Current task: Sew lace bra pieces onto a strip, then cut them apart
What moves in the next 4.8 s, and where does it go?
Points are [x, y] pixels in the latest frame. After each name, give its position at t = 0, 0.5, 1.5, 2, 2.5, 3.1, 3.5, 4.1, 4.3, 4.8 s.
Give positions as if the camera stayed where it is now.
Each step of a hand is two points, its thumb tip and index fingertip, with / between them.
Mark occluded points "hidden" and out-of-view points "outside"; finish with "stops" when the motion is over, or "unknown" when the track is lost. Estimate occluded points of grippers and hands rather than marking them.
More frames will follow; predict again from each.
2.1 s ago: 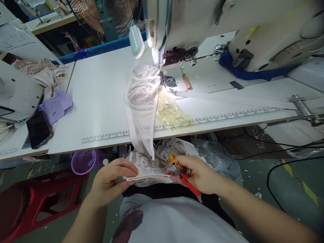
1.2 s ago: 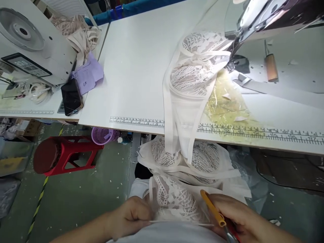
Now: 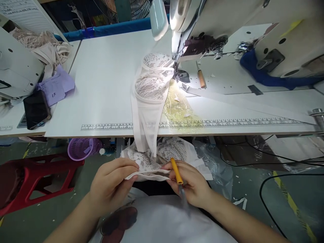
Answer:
red and orange scissors: [180, 182] [186, 185] [201, 191] [214, 191] [220, 187] [230, 179] [240, 189] [212, 187] [211, 185] [207, 183]
white lace bra piece: [148, 169] [148, 171] [155, 175] [168, 178] [164, 188] [196, 196] [192, 190] [178, 187] [178, 186] [176, 184]
left hand: [133, 174]/[142, 174] [124, 184]/[135, 182] [137, 184]/[139, 179] [152, 176]/[151, 177] [158, 179]/[164, 162] [188, 185]/[208, 163] [192, 177]/[191, 178] [182, 165]/[176, 173] [182, 162]/[174, 169] [180, 159]/[169, 165]
right hand: [171, 181]/[170, 182] [171, 180]/[175, 182] [184, 184]/[183, 180] [192, 185]/[193, 181] unknown

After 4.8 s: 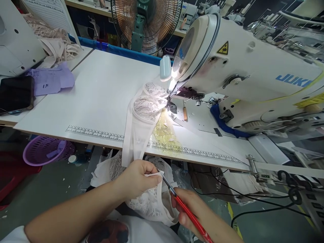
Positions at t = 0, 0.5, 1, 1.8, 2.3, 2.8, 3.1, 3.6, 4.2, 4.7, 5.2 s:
red and orange scissors: [181, 205] [183, 194] [169, 202] [150, 203] [162, 212] [164, 205] [156, 199] [160, 201] [162, 198] [173, 199] [179, 214]
white lace bra piece: [156, 202] [154, 201] [146, 189] [134, 188] [135, 189] [132, 190] [136, 187] [144, 190] [124, 195] [135, 195] [133, 202]
left hand: [163, 178]/[152, 183] [160, 177]/[153, 184] [149, 176]/[148, 177] [129, 175]/[125, 174] [104, 198]/[117, 202] [102, 182]/[111, 186] [125, 188]/[136, 183] [139, 189]/[135, 194] [124, 185]/[117, 190] [112, 188]/[107, 196] [109, 191]/[110, 196]
right hand: [181, 218]/[181, 212] [173, 200]/[179, 203] [158, 195]/[163, 198] [156, 195]/[147, 187] [158, 201]/[156, 204] [157, 202]/[166, 209] [154, 198]/[166, 200] [166, 201]/[170, 205] [157, 200]/[159, 200] [165, 195]/[167, 198] [171, 206]/[169, 209]

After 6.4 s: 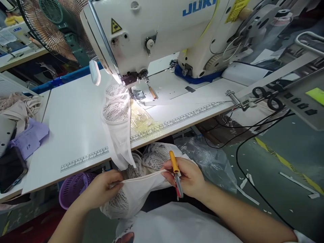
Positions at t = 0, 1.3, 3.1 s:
red and orange scissors: [177, 175] [183, 159] hidden
white lace bra piece: [134, 192] [150, 182] [145, 188]
left hand: [122, 182]/[121, 189] [131, 185]/[131, 190] [106, 165]/[111, 165]
right hand: [165, 171]/[164, 169] [177, 160]/[182, 163] unknown

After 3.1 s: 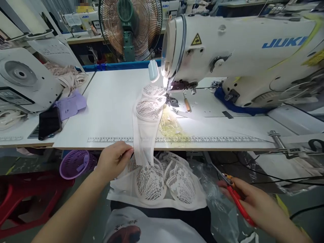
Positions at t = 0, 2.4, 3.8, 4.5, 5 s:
red and orange scissors: hidden [145, 182] [150, 162] stops
white lace bra piece: [148, 116] [164, 170] [156, 185] [158, 187] [155, 189]
left hand: [132, 150]/[135, 152] [136, 191]/[139, 190] [146, 176]/[143, 178] [151, 177]/[148, 178] [146, 178]/[147, 182]

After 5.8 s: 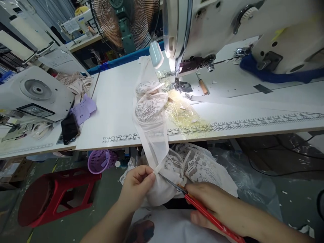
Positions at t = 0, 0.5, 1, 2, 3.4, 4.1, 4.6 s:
red and orange scissors: [195, 202] [190, 202] [190, 197] [256, 172] [212, 187] [219, 198] [234, 198]
white lace bra piece: [182, 172] [181, 174] [182, 174] [186, 180] [175, 175] [173, 176] [191, 183]
left hand: [157, 174]/[154, 181] [161, 177]/[157, 183] [160, 176]/[157, 182] [159, 170]/[159, 175] [154, 191]/[153, 203] [148, 169]/[153, 164] [177, 167]/[179, 149]
right hand: [186, 214]/[202, 207] [181, 213]/[197, 208] [178, 202]/[197, 207] [228, 165]/[231, 164] [208, 183]/[203, 183] [210, 193]/[209, 196] [222, 197]/[229, 202]

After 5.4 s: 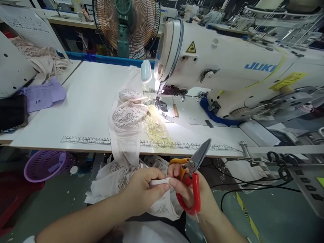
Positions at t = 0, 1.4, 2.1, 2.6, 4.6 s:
red and orange scissors: [190, 173] [184, 197] [177, 215] [208, 196] [155, 171]
white lace bra piece: [165, 201] [155, 204] [133, 225] [139, 209] hidden
white lace bra piece: [127, 122] [127, 122] [127, 122] [127, 122] [121, 168]
left hand: [168, 186]/[164, 190] [159, 179]/[150, 181] [120, 192]/[117, 195] [75, 177]/[83, 172] [89, 177]/[95, 169]
right hand: [169, 180]/[175, 178] [172, 196]/[184, 203] [166, 234]/[173, 236] [190, 194]/[191, 192] [145, 175]/[147, 173]

